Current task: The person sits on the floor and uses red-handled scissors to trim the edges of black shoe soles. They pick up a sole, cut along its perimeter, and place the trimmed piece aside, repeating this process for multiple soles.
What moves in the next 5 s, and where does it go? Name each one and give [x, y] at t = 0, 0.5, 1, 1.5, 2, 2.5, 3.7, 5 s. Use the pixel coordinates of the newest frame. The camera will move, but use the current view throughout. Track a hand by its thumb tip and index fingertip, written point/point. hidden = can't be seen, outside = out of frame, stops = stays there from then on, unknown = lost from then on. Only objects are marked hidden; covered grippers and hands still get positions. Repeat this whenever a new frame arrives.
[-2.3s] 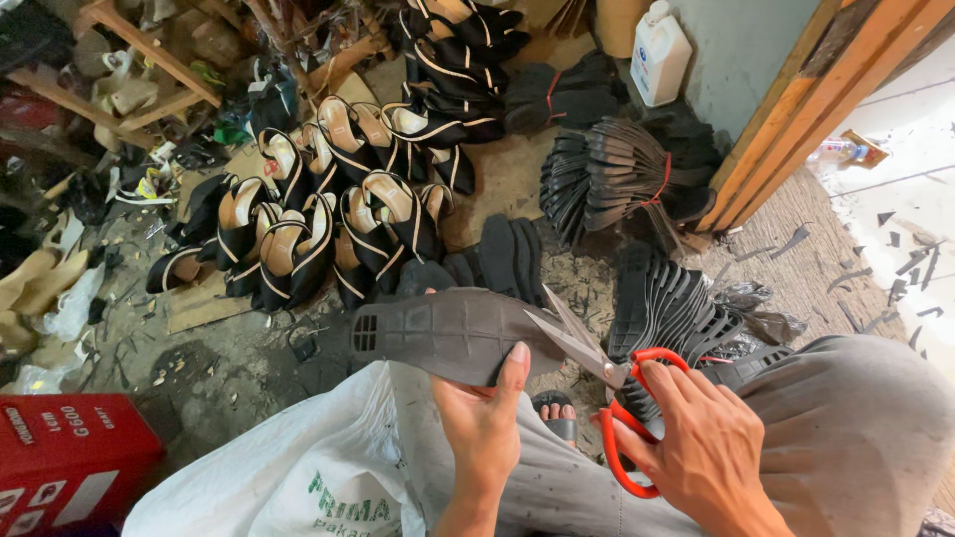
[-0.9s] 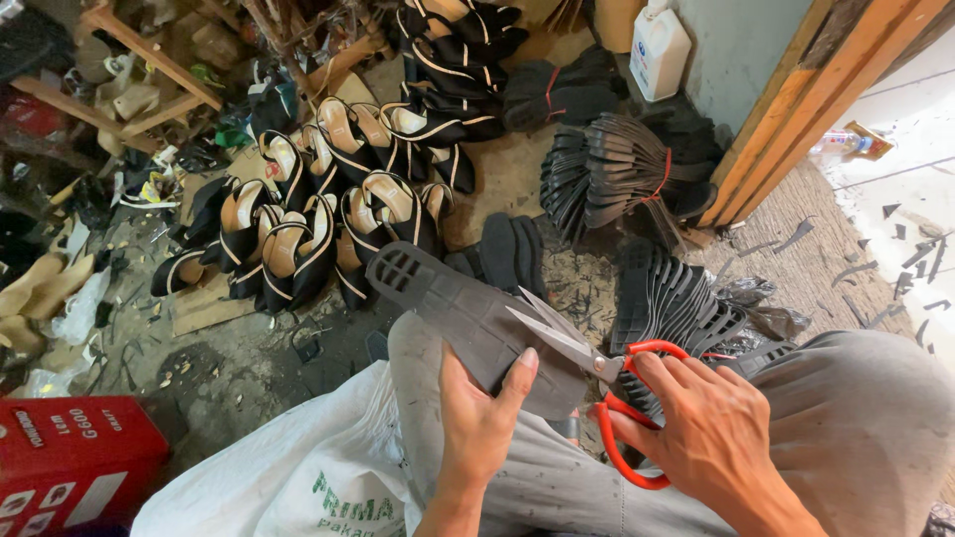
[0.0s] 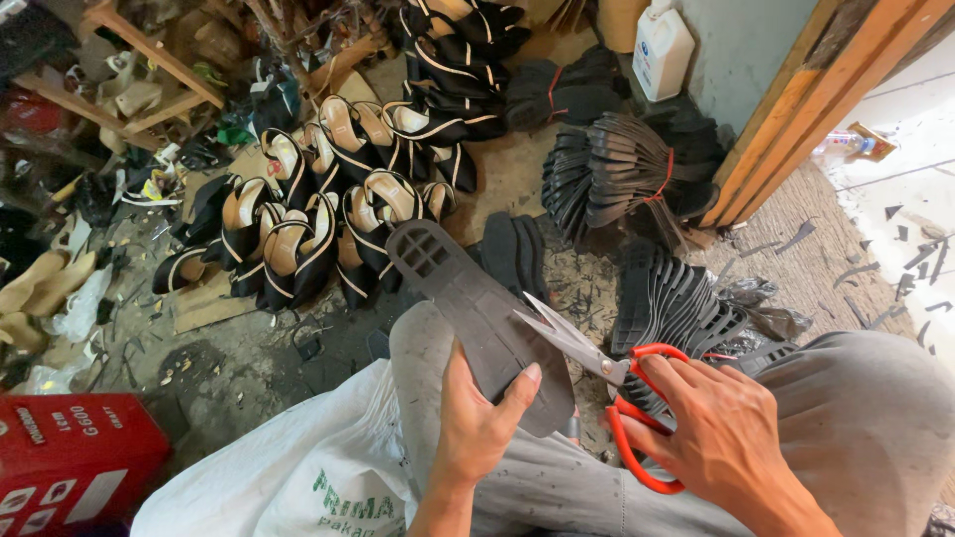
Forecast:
red-handled scissors: [612, 370] [611, 368] [649, 358] [628, 380] [606, 371] [619, 379] [639, 376] [595, 370]
black shoe sole: [483, 325] [498, 331] [491, 327] [489, 320] [522, 350] [512, 350] [486, 441] [439, 337]
left hand: [537, 371]/[511, 325] [545, 384]/[525, 333] [516, 345]/[508, 323] [497, 333]/[467, 299] [497, 337]/[503, 334] [479, 332]/[485, 323] [513, 395]/[544, 368] [516, 341]/[444, 295]
right hand: [617, 416]/[643, 364] [616, 416]/[645, 363] [645, 401]/[672, 369] [628, 425]/[656, 373] [609, 417]/[637, 364] [629, 421]/[651, 373] [664, 431]/[680, 364] [592, 417]/[628, 361]

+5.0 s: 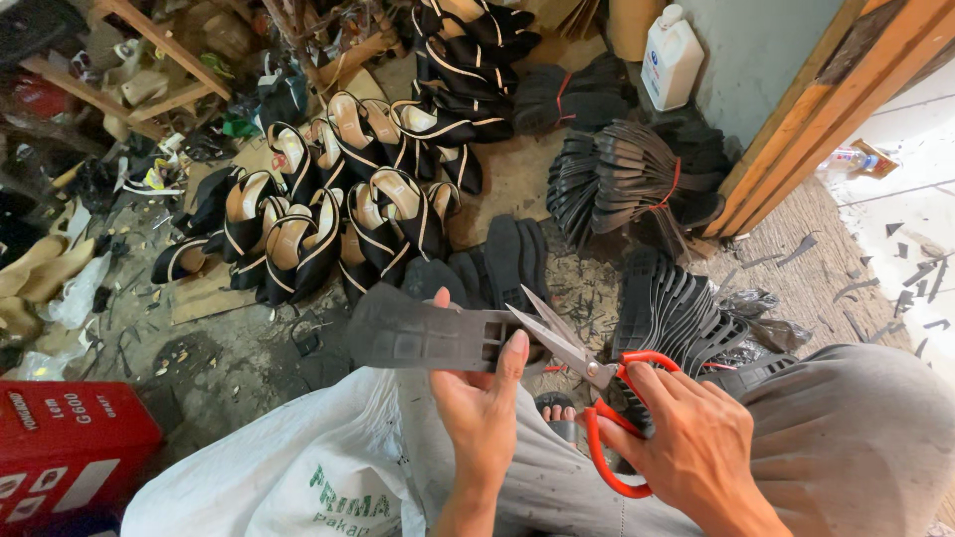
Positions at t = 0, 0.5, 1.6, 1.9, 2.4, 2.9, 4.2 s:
red-handled scissors: [598, 374] [619, 381] [626, 284] [616, 294] [663, 270] [634, 296] [660, 335]
black shoe sole: [445, 336] [451, 300] [484, 207] [478, 201] [470, 243] [454, 255] [489, 258]
left hand: [522, 342]/[450, 294] [527, 339]/[463, 262] [545, 195]/[492, 150] [532, 197]/[487, 153] [511, 260]/[462, 206] [496, 271]/[463, 242] [528, 275]/[496, 250]
right hand: [594, 421]/[632, 366] [625, 428]/[653, 383] [618, 288]/[631, 291] [619, 301]/[622, 307] [651, 310]/[686, 324] [619, 325]/[644, 335] [653, 379]/[691, 330]

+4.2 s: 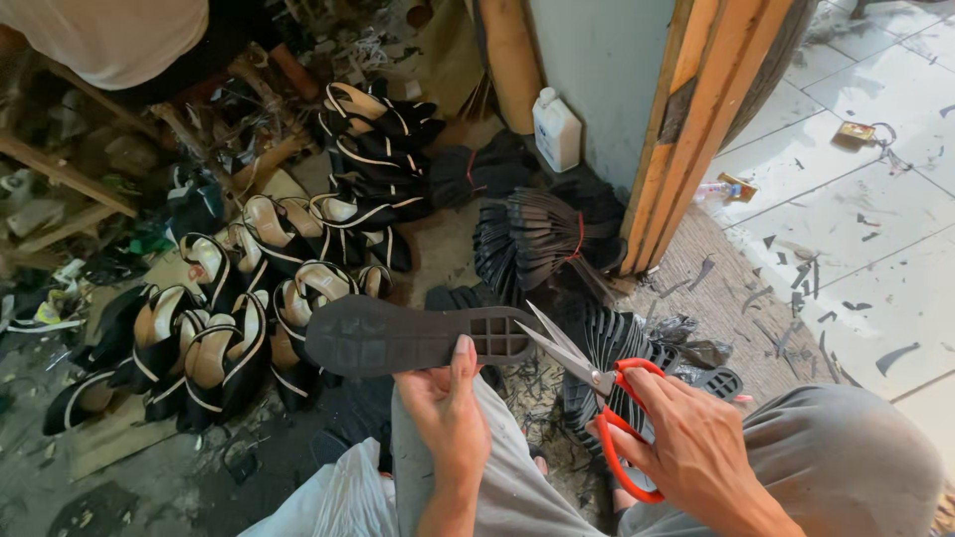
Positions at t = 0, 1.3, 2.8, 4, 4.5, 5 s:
red-handled scissors: [601, 380] [593, 419] [584, 415] [573, 418] stops
black shoe sole: [421, 337] [412, 352] [456, 393] [467, 407] [487, 422] [487, 434]
left hand: [463, 346]/[428, 327] [406, 347]/[413, 332] [452, 400]/[433, 383] [467, 409]/[446, 391] [491, 425]/[466, 394] [479, 431]/[460, 401]
right hand: [605, 427]/[628, 370] [617, 460]/[626, 404] [595, 463]/[615, 400] [583, 466]/[603, 401] [581, 467]/[605, 405] [595, 476]/[608, 421]

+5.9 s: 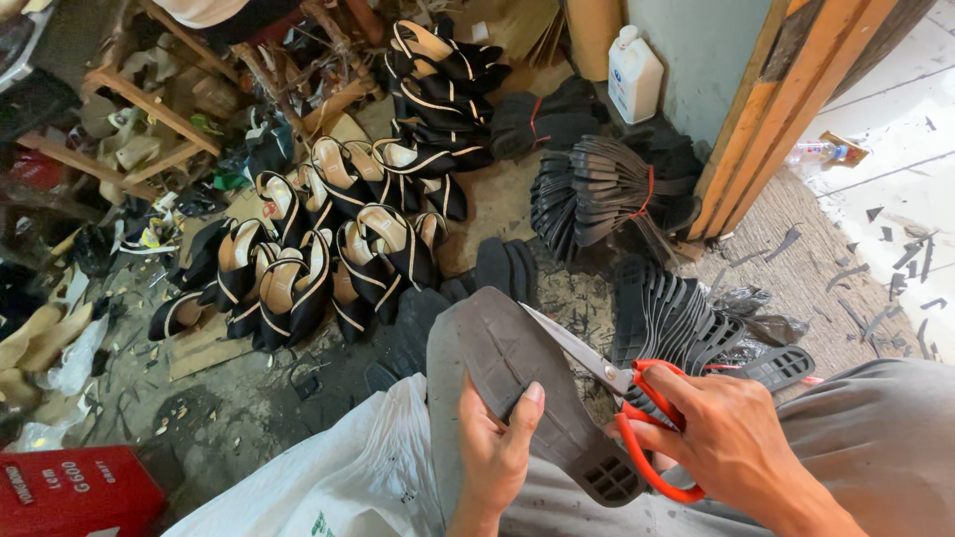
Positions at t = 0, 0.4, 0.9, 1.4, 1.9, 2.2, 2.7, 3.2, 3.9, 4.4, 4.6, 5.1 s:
red-handled scissors: [618, 380] [624, 389] [639, 354] [716, 319] [762, 302] [781, 322] [767, 289] [768, 280] [689, 404] [650, 403] [667, 385] [615, 388]
black shoe sole: [540, 394] [519, 373] [535, 382] [404, 238] [473, 282] stops
black shoe sole: [630, 307] [630, 307] [630, 307] [630, 307] [630, 307] [630, 307] [641, 291] [648, 299] [501, 398] [499, 386] [468, 371] [513, 378]
left hand: [534, 389]/[519, 355] [509, 373]/[494, 341] [535, 382]/[520, 351] [379, 218]/[357, 180] [510, 260]/[508, 237] [611, 304]/[606, 299] [657, 302]/[625, 292] [640, 268]/[611, 243] [449, 339]/[435, 320] [454, 346]/[440, 325] [453, 341]/[441, 335] [512, 365]/[485, 336]
right hand: [623, 431]/[641, 366] [633, 438]/[654, 399] [644, 400]/[662, 392] [708, 359]/[697, 363] [760, 334]/[727, 341] [759, 356]/[744, 354] [751, 314]/[734, 321] [764, 307]/[731, 311] [698, 449]/[719, 381] [659, 442]/[679, 389] [666, 430]/[689, 383] [624, 436]/[645, 382]

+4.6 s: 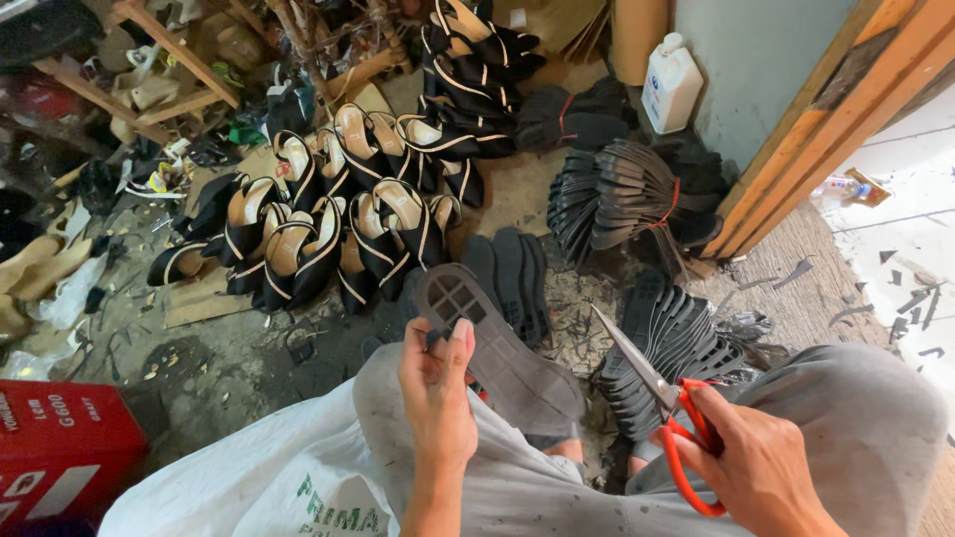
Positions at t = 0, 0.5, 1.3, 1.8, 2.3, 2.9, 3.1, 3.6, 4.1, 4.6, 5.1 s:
red-handled scissors: [666, 395] [616, 392] [622, 393] [636, 393] [634, 405] [623, 392] [624, 396] [620, 406] [685, 371] [620, 404] [615, 399]
black shoe sole: [500, 355] [559, 366] [579, 400] [552, 442] [540, 460] [616, 439] [630, 444] [621, 432] [565, 282] [492, 369] [515, 350]
left hand: [464, 325]/[452, 317] [521, 356]/[497, 324] [536, 377]/[530, 339] [517, 400]/[533, 365] [508, 421]/[536, 391] [527, 388]/[520, 338] [530, 390]/[515, 336] [526, 387]/[508, 332] [453, 328]/[437, 299] [519, 360]/[437, 309] [527, 367]/[453, 299]
right hand: [658, 438]/[688, 396] [619, 439]/[646, 390] [618, 440]/[650, 384] [645, 441]/[674, 390] [656, 456]/[670, 397] [627, 441]/[656, 389] [625, 445]/[657, 392] [622, 454]/[654, 399] [663, 409]/[700, 386] [618, 450]/[650, 395] [605, 447]/[648, 393]

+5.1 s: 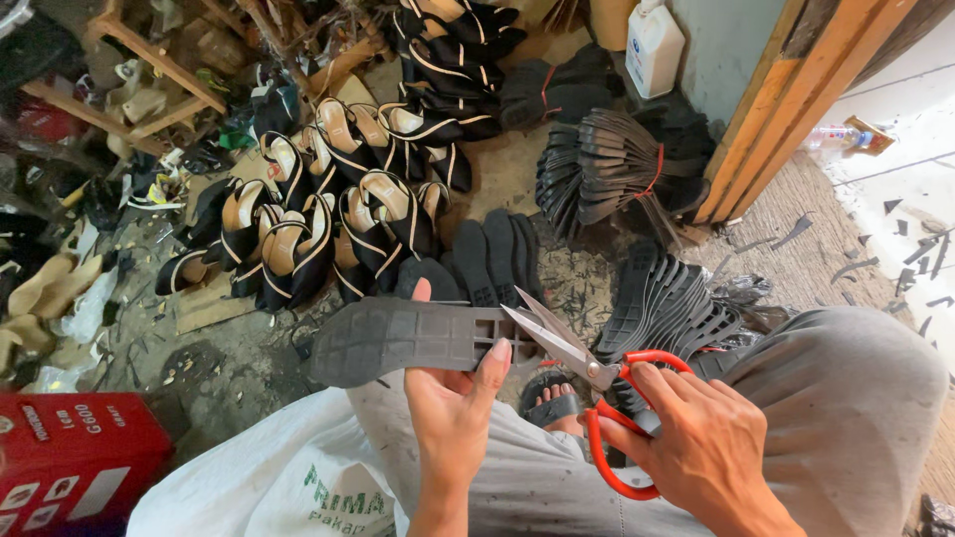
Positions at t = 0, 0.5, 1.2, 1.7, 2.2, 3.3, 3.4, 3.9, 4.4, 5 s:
red-handled scissors: [600, 374] [606, 376] [613, 390] [640, 383] [615, 394] [604, 383] [603, 377] [608, 384] [598, 380] [596, 373]
black shoe sole: [425, 339] [428, 325] [444, 314] [442, 313] [438, 301] [487, 336] [483, 339] [483, 341] [500, 352] [516, 376]
left hand: [503, 350]/[429, 287] [496, 346]/[417, 280] [492, 351]/[456, 293] [475, 345]/[447, 283] [480, 343]/[461, 313] [494, 351]/[480, 333] [496, 351]/[480, 335] [497, 354]/[478, 335] [494, 350]/[490, 349] [504, 358]/[501, 346]
right hand: [592, 423]/[633, 367] [607, 425]/[641, 368] [623, 437]/[648, 385] [636, 429]/[661, 373] [621, 436]/[643, 378] [610, 429]/[636, 374] [607, 426]/[635, 371] [607, 429]/[639, 378] [601, 428]/[629, 373] [597, 420]/[628, 368]

